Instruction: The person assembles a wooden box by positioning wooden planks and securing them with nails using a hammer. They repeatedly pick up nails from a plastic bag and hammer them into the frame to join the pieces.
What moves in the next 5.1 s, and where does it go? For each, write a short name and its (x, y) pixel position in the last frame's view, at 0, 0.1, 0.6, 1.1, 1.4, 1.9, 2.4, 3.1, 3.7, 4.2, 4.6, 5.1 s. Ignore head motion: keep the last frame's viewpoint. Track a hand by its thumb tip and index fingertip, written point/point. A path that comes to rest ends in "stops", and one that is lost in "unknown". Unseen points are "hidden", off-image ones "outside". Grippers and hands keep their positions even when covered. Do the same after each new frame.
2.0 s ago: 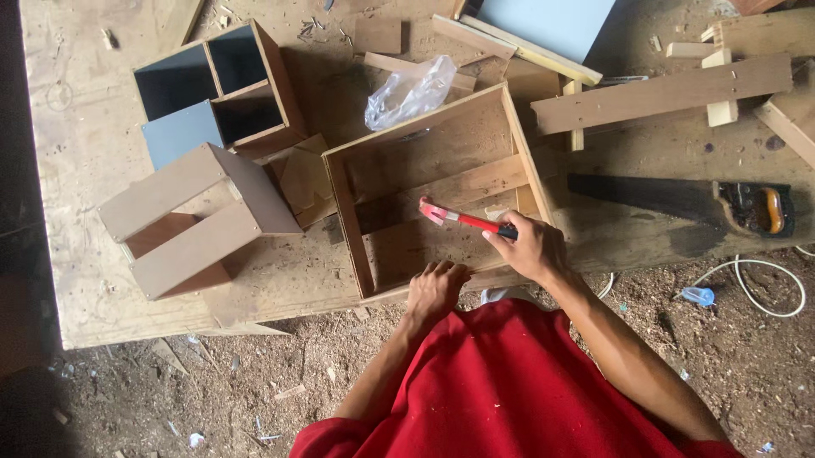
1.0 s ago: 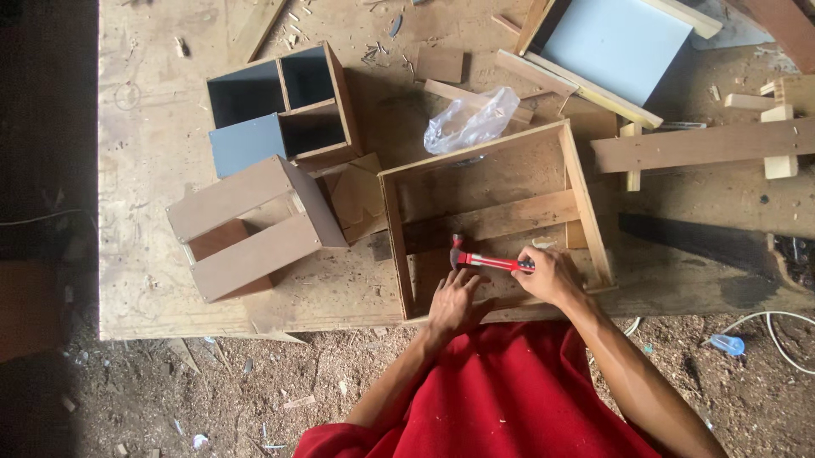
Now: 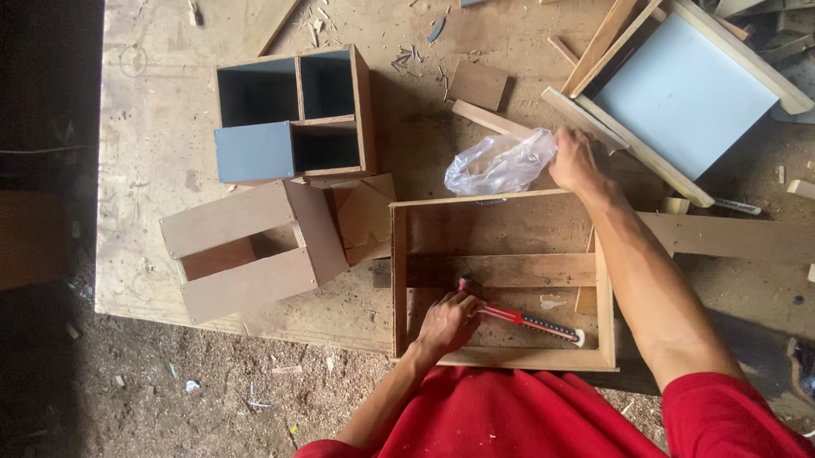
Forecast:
red claw hammer: (512, 317) (512, 318) (521, 318) (498, 315) (495, 313) (519, 312) (509, 325) (509, 325) (509, 325) (509, 325) (509, 325) (514, 309)
open wooden box frame: (502, 280) (502, 280) (502, 280) (502, 280) (502, 280) (502, 280) (486, 275) (498, 291) (499, 295) (481, 298) (476, 293) (507, 281)
narrow wooden strip: (507, 127) (522, 125) (498, 226) (469, 279) (474, 277) (481, 268) (458, 269) (456, 276) (456, 276) (456, 276) (456, 276) (479, 265)
rectangular plywood panel: (624, 210) (624, 210) (624, 210) (624, 210) (624, 210) (624, 210) (624, 210) (608, 228) (611, 222) (568, 198) (694, 171) (738, 290)
left hand: (478, 316)/(478, 306) (479, 317)/(477, 307) (489, 311)/(484, 302) (480, 290)/(481, 287) (483, 292)/(482, 284) (494, 297)/(491, 289) (537, 321)/(532, 294) (580, 294)/(566, 289) (591, 310)/(577, 302) (584, 318)/(570, 307) (580, 311)/(568, 304) (550, 321)/(551, 282)
right hand: (549, 158)/(558, 141) (554, 147)/(566, 135) (542, 255)/(550, 248) (503, 307)/(506, 292) (509, 308)/(508, 292) (515, 303)/(517, 286) (585, 292)/(605, 280) (597, 281)/(613, 275) (602, 239)/(607, 234) (574, 216)/(574, 212) (661, 211)/(669, 214) (685, 311)/(698, 314)

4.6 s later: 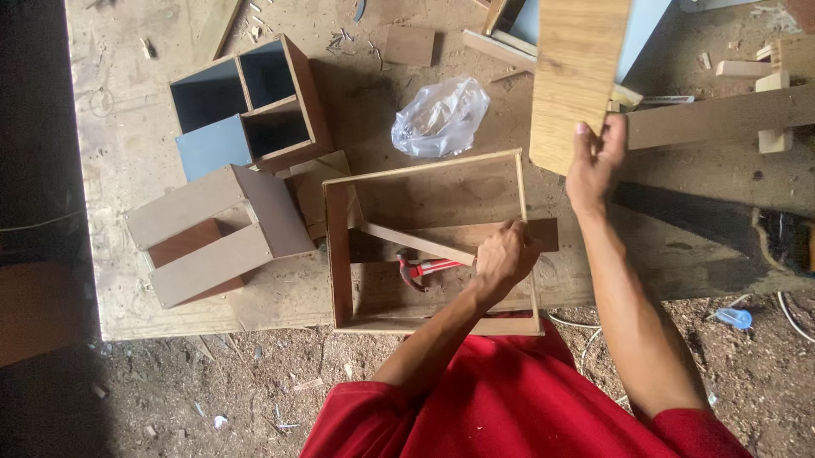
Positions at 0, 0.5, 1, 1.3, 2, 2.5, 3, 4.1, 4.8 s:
red claw hammer: (447, 265) (470, 254) (478, 277) (414, 268) (349, 309) (363, 303) (396, 293) (481, 284) (451, 230)
open wooden box frame: (432, 247) (459, 231) (459, 231) (459, 231) (459, 231) (459, 231) (481, 244) stops
narrow wooden strip: (420, 244) (440, 227) (435, 248) (425, 253) (355, 294) (370, 288) (404, 275) (427, 265) (451, 254)
rectangular plywood panel: (578, 74) (631, 163) (599, 177) (547, 209) (455, 230) (469, 238) stops
clear plastic bag of nails: (439, 118) (439, 118) (439, 118) (439, 118) (439, 118) (439, 118) (439, 118) (439, 118) (434, 136)
left hand: (534, 242)/(524, 241) (517, 264)/(511, 227) (483, 278)/(494, 256) (435, 252)/(431, 255) (369, 288)/(358, 288) (384, 285)/(376, 282) (418, 284)/(409, 277) (498, 304)/(494, 265) (434, 144)/(431, 145)
right hand: (580, 128)/(588, 128) (621, 212)/(634, 211) (600, 217)/(610, 218) (560, 238)/(569, 239) (479, 248)/(484, 241) (492, 263)/(499, 249) (519, 311)/(537, 315) (518, 290)/(510, 285) (450, 134)/(445, 134)

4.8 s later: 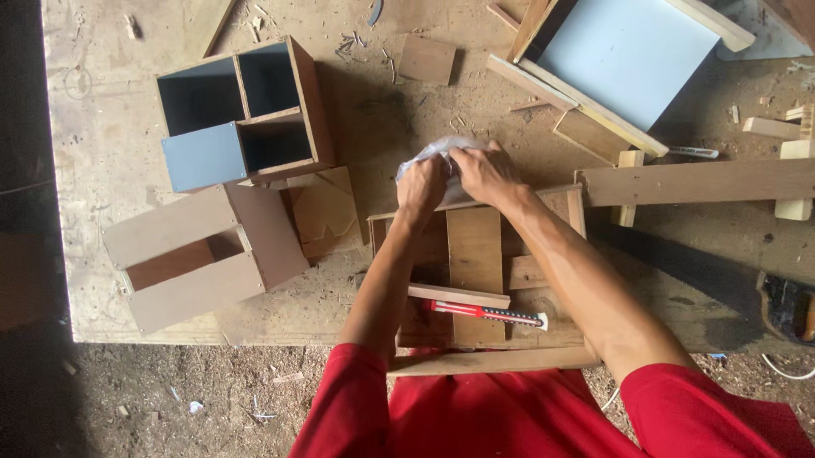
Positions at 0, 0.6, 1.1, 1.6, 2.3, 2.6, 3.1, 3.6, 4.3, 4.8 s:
red claw hammer: (479, 312) (479, 312) (479, 312) (479, 312) (483, 341) (482, 349) (482, 348) (489, 327) (500, 334) (507, 340)
narrow wooden strip: (456, 295) (456, 295) (456, 295) (448, 298) (540, 264) (657, 252) (613, 292) stops
left hand: (445, 168)/(441, 168) (432, 167)/(438, 165) (449, 204)/(444, 182) (434, 288)/(431, 267) (450, 315)/(451, 297) (451, 321)/(452, 308) (458, 314)/(457, 307) (447, 309)/(445, 301) (433, 307)/(433, 310) (433, 306)/(437, 309)
right hand: (465, 162)/(458, 160) (467, 167)/(464, 172) (457, 166)/(462, 174) (465, 303)/(465, 293) (558, 290)/(559, 282) (634, 292)/(643, 288) (507, 324)/(506, 321) (486, 328)/(493, 302) (503, 327)/(503, 287) (500, 332)/(501, 295)

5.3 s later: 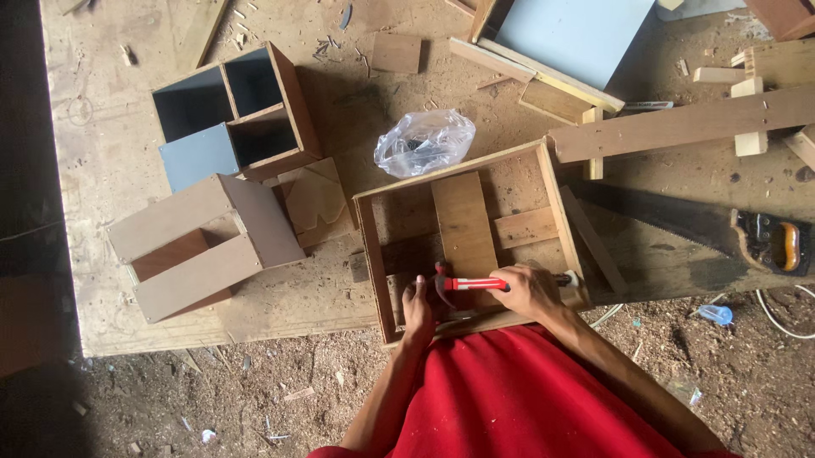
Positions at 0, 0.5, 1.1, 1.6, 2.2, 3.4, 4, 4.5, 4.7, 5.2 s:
red claw hammer: (494, 284) (493, 286) (488, 278) (499, 242) (509, 243) (525, 247) stops
left hand: (418, 279)/(430, 279) (433, 281)/(445, 284) (456, 293)/(452, 293) (463, 299)/(457, 300) (465, 300)/(460, 301) (453, 260)/(446, 258) (456, 256)/(450, 255) (455, 257)/(449, 256) (455, 259)/(451, 255) (463, 258)/(468, 251)
right hand: (491, 289)/(494, 280) (491, 291)/(499, 285) (486, 283)/(496, 280) (494, 265)/(507, 261) (495, 268)/(507, 261) (508, 264)/(520, 267) (509, 272)/(512, 269) (508, 271)/(511, 269) (506, 270)/(512, 271) (508, 271)/(518, 270)

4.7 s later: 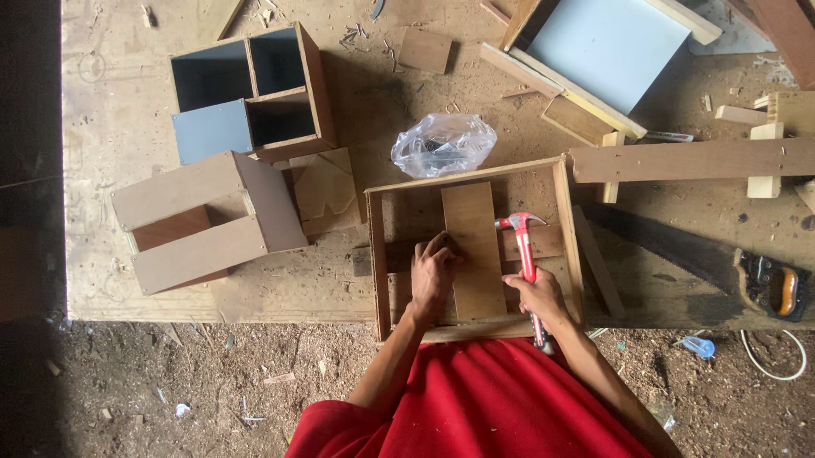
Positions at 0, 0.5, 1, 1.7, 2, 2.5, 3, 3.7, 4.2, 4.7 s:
red claw hammer: (527, 263) (528, 265) (529, 267) (528, 267) (528, 266) (503, 267) (511, 275) (508, 271) (517, 272) (517, 283)
left hand: (459, 262)/(454, 258) (466, 262)/(472, 256) (472, 256)/(472, 248) (471, 253)/(473, 246) (473, 251)/(473, 246) (471, 251)/(475, 245) (471, 252)/(475, 244) (471, 250)/(473, 244) (468, 264)/(442, 225) (466, 259)/(458, 224)
right hand: (507, 280)/(513, 281) (509, 281)/(519, 281) (511, 281)/(518, 282) (510, 282)/(516, 283) (512, 281)/(520, 282) (500, 277)/(515, 287) (514, 287)/(521, 293) (513, 282)/(521, 279) (514, 281)/(526, 285) (513, 294)/(524, 297)

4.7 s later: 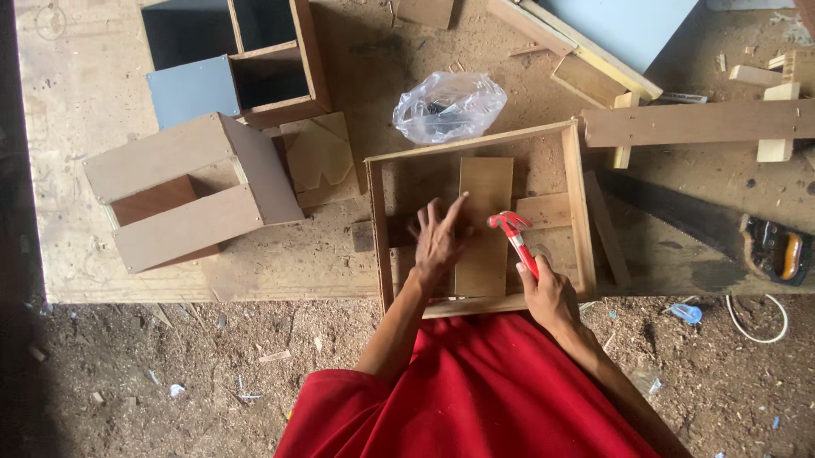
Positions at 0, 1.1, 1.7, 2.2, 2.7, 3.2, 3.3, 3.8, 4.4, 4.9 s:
red claw hammer: (525, 254) (515, 242) (521, 247) (494, 242) (524, 235) (502, 255) (497, 256) (482, 253) (513, 247) (508, 243)
left hand: (471, 231)/(463, 194) (467, 231)/(463, 202) (460, 229)/(457, 201) (457, 230)/(452, 201) (454, 229)/(448, 200) (456, 233)/(449, 203) (456, 234)/(449, 204) (454, 232)/(449, 201) (475, 231)/(454, 203) (479, 234)/(453, 202)
right hand: (521, 266)/(531, 268) (521, 255)/(528, 255) (520, 256)/(531, 261) (499, 248)/(510, 250) (519, 249)/(531, 261) (493, 268)/(505, 271) (490, 271)/(502, 275) (471, 266)/(482, 269) (509, 256)/(522, 257) (513, 257)/(523, 255)

